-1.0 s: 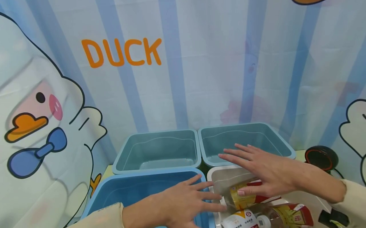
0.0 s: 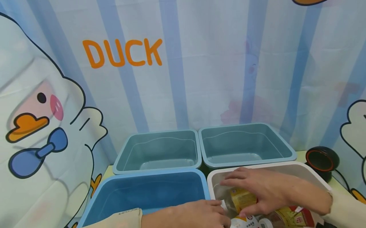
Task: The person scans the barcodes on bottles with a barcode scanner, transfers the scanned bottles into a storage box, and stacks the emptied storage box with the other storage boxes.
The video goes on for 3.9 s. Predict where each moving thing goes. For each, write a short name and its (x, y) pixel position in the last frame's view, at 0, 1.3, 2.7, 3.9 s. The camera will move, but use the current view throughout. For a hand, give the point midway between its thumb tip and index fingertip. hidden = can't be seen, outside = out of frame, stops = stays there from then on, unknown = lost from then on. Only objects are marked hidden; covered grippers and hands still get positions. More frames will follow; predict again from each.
tea bottle with yellow-red label and white cap: (246, 198) (252, 201) (258, 188) (278, 151)
right hand: (225, 190) (232, 202) (231, 182) (255, 132)

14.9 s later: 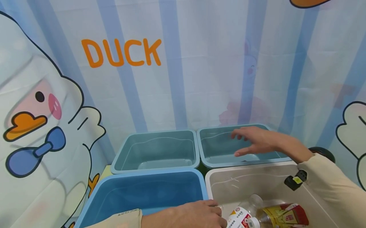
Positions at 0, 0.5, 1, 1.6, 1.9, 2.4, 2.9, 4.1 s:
tea bottle with yellow-red label and white cap: (281, 217) (281, 217) (281, 217) (281, 217) (281, 217) (281, 217) (281, 217) (278, 209)

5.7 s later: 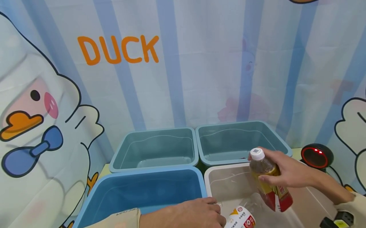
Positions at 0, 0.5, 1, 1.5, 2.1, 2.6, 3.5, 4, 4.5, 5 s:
tea bottle with yellow-red label and white cap: (271, 181) (272, 178) (276, 174) (283, 169) (292, 149) (300, 138) (313, 128) (317, 131) (319, 135) (317, 140)
right hand: (247, 162) (251, 159) (257, 156) (265, 150) (277, 130) (283, 122) (296, 112) (300, 114) (303, 118) (300, 123)

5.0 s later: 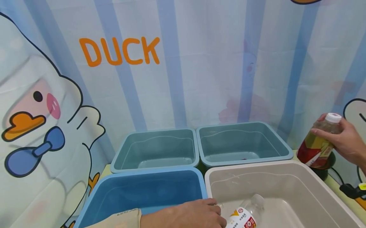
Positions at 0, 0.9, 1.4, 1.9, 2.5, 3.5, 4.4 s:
tea bottle with yellow-red label and white cap: (318, 141) (315, 147) (314, 149) (315, 149) (318, 142) (289, 129) (260, 139)
right hand: (301, 124) (297, 134) (296, 136) (297, 135) (300, 127) (267, 122) (235, 137)

